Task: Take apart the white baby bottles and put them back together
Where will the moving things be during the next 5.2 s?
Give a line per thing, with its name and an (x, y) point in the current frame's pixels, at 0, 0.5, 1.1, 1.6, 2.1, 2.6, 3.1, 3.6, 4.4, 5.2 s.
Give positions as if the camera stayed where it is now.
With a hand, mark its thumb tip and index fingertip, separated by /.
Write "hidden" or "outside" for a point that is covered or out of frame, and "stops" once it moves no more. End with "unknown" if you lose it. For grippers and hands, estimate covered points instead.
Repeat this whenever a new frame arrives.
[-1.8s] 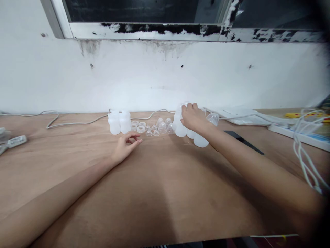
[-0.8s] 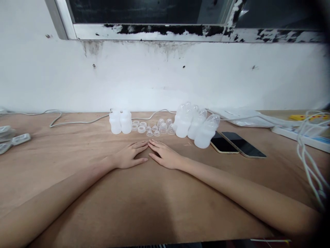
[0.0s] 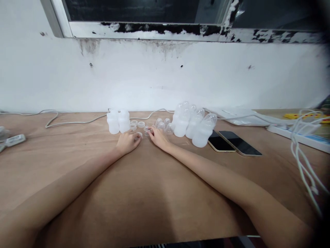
translucent screw ring: (139, 135) (140, 143) (141, 141) (142, 142) (143, 142) (143, 143) (144, 141) (147, 142) (146, 146) (147, 145)
clear silicone nipple: (147, 132) (151, 142) (151, 141) (154, 135) (154, 135) (147, 142) (147, 141) (148, 142) (147, 146) (147, 147)
left hand: (142, 138)/(140, 139) (145, 147)/(143, 140) (143, 146)/(142, 136) (144, 147)/(142, 139) (144, 147)/(142, 139) (145, 148)/(144, 140) (147, 146)/(146, 139) (148, 149)/(148, 139) (143, 146)/(144, 144) (144, 146)/(144, 144)
right hand: (148, 131)/(147, 129) (150, 142)/(149, 141) (151, 142)/(149, 141) (153, 134)/(154, 132) (155, 132)/(153, 130) (148, 145)/(145, 143) (148, 142)/(147, 143) (148, 142)/(146, 135) (148, 145)/(144, 143) (150, 145)/(148, 145)

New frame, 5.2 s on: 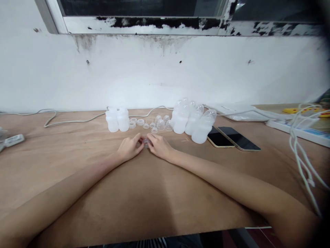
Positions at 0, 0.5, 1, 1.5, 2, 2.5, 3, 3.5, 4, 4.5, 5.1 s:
left hand: (144, 144)/(144, 141) (141, 143)/(142, 140) (143, 142)/(143, 138) (140, 142)/(142, 138) (145, 141)/(142, 138) (144, 137)/(142, 135) (144, 140)/(142, 140) stops
right hand: (149, 142)/(147, 142) (147, 142)/(143, 139) (149, 139)/(142, 136) (146, 142)/(140, 136) (147, 137)/(144, 132) (147, 136)/(144, 133) (146, 138)/(142, 138) (147, 139)/(141, 136) (147, 137)/(142, 137) (147, 140)/(143, 139) (147, 139)/(144, 139)

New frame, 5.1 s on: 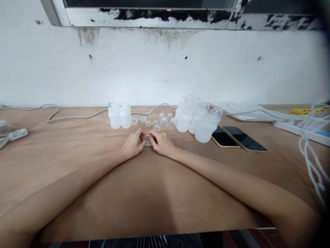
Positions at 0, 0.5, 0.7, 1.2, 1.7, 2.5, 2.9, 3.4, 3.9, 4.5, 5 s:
white baby bottle body: (115, 118) (115, 118) (115, 118) (115, 118) (115, 118) (115, 118) (114, 116) (110, 116) (141, 128) (142, 133) (144, 134)
translucent screw ring: (148, 140) (147, 139) (148, 138) (147, 138) (148, 138) (148, 137) (149, 133) (151, 131) (154, 126) (154, 128) (156, 131)
clear silicone nipple: (148, 142) (148, 142) (148, 140) (148, 140) (148, 140) (148, 138) (149, 136) (150, 132) (155, 127) (158, 128) (160, 129)
left hand: (147, 138)/(146, 138) (147, 139)/(145, 138) (147, 140)/(147, 137) (148, 139)/(145, 138) (147, 140)/(145, 137) (145, 137)/(145, 136) (122, 119)/(112, 110) (118, 120)/(110, 116) (144, 136)/(140, 127) (144, 137)/(140, 130) (146, 140)/(142, 131)
right hand: (150, 137)/(146, 137) (150, 139)/(147, 138) (150, 140)/(146, 137) (150, 140)/(144, 137) (149, 141)/(143, 134) (147, 138)/(142, 131) (151, 130)/(145, 127) (154, 128)/(153, 122) (157, 125)/(157, 120) (157, 132)/(155, 122) (157, 131)/(153, 124)

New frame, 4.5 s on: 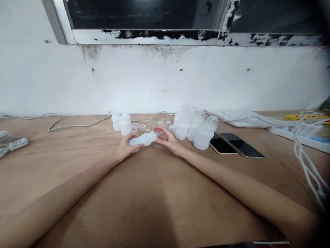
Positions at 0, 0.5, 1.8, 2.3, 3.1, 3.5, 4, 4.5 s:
translucent screw ring: (153, 136) (155, 139) (156, 141) (152, 134) (148, 130) (153, 135) (154, 138) (156, 140)
clear silicone nipple: (157, 136) (159, 137) (158, 141) (156, 132) (153, 128) (157, 133) (158, 138) (160, 138)
clear dome bottle cap: (170, 131) (170, 131) (170, 131) (169, 130) (157, 142) (163, 133) (160, 138) (162, 138)
left hand: (144, 145)/(139, 137) (145, 148)/(141, 139) (145, 151)/(141, 141) (143, 144)/(137, 137) (140, 139)/(136, 136) (143, 144)/(138, 137) (145, 148)/(140, 141) (148, 145)/(142, 145)
right hand: (156, 140)/(154, 130) (156, 139)/(152, 132) (153, 135)/(155, 142) (166, 127)/(167, 122) (156, 139)/(154, 138) (167, 126)/(164, 128) (155, 142)/(155, 134) (157, 142)/(154, 135)

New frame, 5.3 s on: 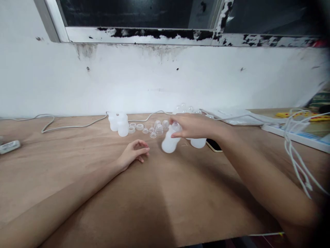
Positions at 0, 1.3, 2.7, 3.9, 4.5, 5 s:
white baby bottle body: (170, 142) (186, 137) stops
translucent screw ring: (174, 131) (192, 124) stops
clear dome bottle cap: (176, 127) (193, 120) stops
translucent screw ring: (131, 130) (131, 130) (132, 129) (130, 136) (139, 143) (144, 142)
clear silicone nipple: (153, 135) (153, 135) (152, 135) (149, 141) stops
left hand: (149, 148)/(147, 146) (145, 157)/(146, 145) (138, 138)/(139, 130) (130, 136)/(132, 133) (140, 140)/(141, 137) (146, 147)/(145, 136)
right hand: (172, 135)/(172, 126) (146, 155)/(144, 145) (153, 133)/(151, 134) (148, 138)/(147, 141) (150, 143)/(145, 139) (150, 145)/(145, 137)

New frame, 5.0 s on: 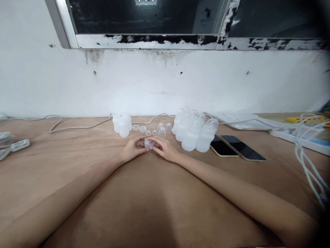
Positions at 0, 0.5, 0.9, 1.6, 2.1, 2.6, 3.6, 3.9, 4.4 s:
translucent screw ring: (147, 144) (144, 142) (146, 145) (150, 149) (150, 151) (149, 149) (148, 147) (149, 149) (148, 146)
clear silicone nipple: (152, 144) (156, 136) (149, 145) (151, 151) (150, 153) (150, 151) (149, 149) (149, 151) (148, 149)
left hand: (149, 149)/(148, 138) (148, 146)/(145, 139) (149, 151)/(148, 141) (150, 152)/(151, 146) (148, 150)/(146, 150) (149, 149)/(150, 146) (147, 148)/(148, 146) (146, 151)/(147, 150) (145, 147)/(144, 147)
right hand: (153, 147)/(148, 139) (157, 137)/(154, 133) (152, 149)/(146, 147) (152, 149)/(150, 147) (152, 149)/(149, 148) (152, 149)/(148, 148) (151, 149)/(147, 145) (152, 150)/(149, 149) (151, 148)/(145, 143)

